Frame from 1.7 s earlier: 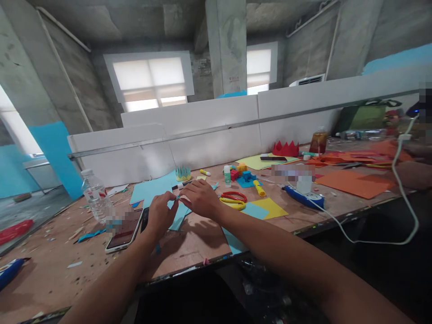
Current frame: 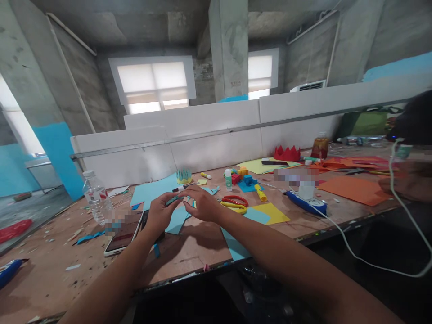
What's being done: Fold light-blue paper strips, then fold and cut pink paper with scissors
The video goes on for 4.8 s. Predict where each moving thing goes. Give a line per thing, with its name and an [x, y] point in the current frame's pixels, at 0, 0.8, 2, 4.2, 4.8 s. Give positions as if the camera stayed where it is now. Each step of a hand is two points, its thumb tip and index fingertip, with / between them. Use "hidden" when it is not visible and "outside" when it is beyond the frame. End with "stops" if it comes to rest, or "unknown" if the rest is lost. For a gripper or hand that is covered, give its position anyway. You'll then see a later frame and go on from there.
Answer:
right hand: [184, 202]/[177, 197] [185, 201]/[185, 205] [183, 202]/[180, 198] [183, 201]/[179, 201] [180, 204]/[181, 197]

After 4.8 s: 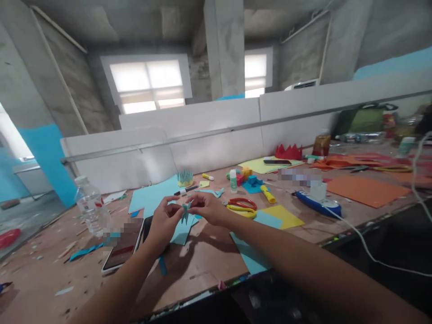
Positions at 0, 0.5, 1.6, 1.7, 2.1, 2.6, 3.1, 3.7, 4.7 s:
left hand: [186, 206]/[179, 198] [187, 210]/[182, 204] [188, 212]/[185, 213] [187, 212]/[184, 213] [186, 211]/[178, 205] [185, 211]/[178, 203] [188, 213]/[179, 203] stops
right hand: [186, 212]/[186, 204] [187, 215]/[188, 208] [187, 217]/[188, 216] [186, 218]/[187, 217] [187, 217]/[188, 215] stops

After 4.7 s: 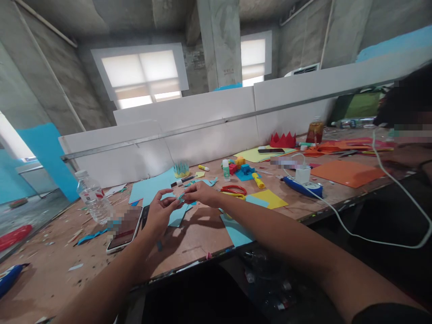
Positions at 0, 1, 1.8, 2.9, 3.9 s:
left hand: [181, 199]/[173, 191] [180, 198]/[181, 194] [179, 199]/[176, 189] [177, 199]/[175, 198] [178, 200]/[179, 201]
right hand: [182, 199]/[181, 198] [181, 196]/[177, 188] [180, 196]/[177, 187] [182, 202]/[181, 199] [184, 203]/[181, 203]

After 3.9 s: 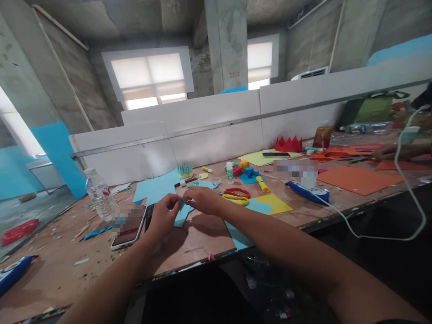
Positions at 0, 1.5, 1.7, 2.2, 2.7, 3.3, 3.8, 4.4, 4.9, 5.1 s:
left hand: [182, 201]/[183, 201] [178, 198]/[179, 208] [178, 198]/[177, 208] [178, 198]/[178, 208] [178, 198]/[179, 208] [181, 197]/[183, 205] [180, 197]/[182, 207] [184, 204]/[184, 204] [181, 200]/[181, 207] [180, 200]/[180, 208]
right hand: [188, 203]/[184, 204] [181, 200]/[185, 187] [180, 201]/[185, 188] [180, 201]/[185, 189] [180, 202]/[184, 189] [185, 198]/[185, 188] [181, 197]/[180, 184] [181, 195]/[184, 192] [181, 196]/[181, 187] [182, 194]/[179, 187]

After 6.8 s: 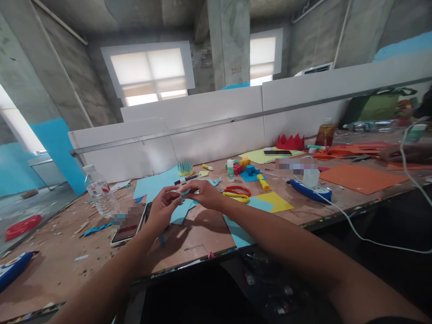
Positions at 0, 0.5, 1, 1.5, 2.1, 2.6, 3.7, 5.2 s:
left hand: [183, 197]/[179, 189] [181, 195]/[178, 187] [185, 198]/[184, 199] [184, 198]/[178, 190] [182, 196]/[180, 196] [182, 197]/[182, 200] [183, 198]/[179, 188] [176, 197]/[178, 194]
right hand: [183, 197]/[180, 193] [182, 196]/[181, 190] [184, 193]/[182, 186] [182, 200]/[179, 192] [183, 197]/[182, 183] [183, 194]/[183, 195] [183, 197]/[177, 195] [182, 195]/[183, 192]

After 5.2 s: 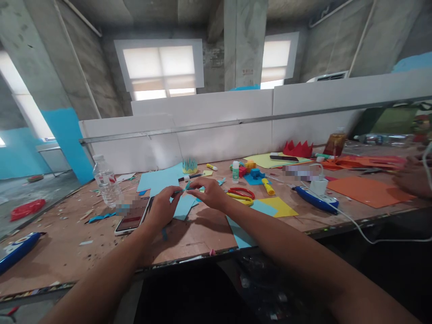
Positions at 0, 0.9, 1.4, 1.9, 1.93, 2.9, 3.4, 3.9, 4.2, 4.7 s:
left hand: [181, 193]/[184, 191] [180, 190]/[181, 185] [187, 196]/[187, 194] [190, 199]/[191, 189] [189, 199]/[191, 189] [185, 198]/[184, 190] [184, 198]/[186, 195] [178, 195]/[185, 187] [179, 194]/[187, 188] [191, 185]/[193, 177]
right hand: [188, 191]/[189, 189] [190, 186]/[191, 189] [189, 187]/[191, 190] [188, 193]/[186, 195] [188, 192]/[186, 196] [191, 197]/[187, 191] [190, 196]/[184, 192] [188, 195]/[184, 187] [189, 194]/[185, 192] [197, 184]/[192, 183]

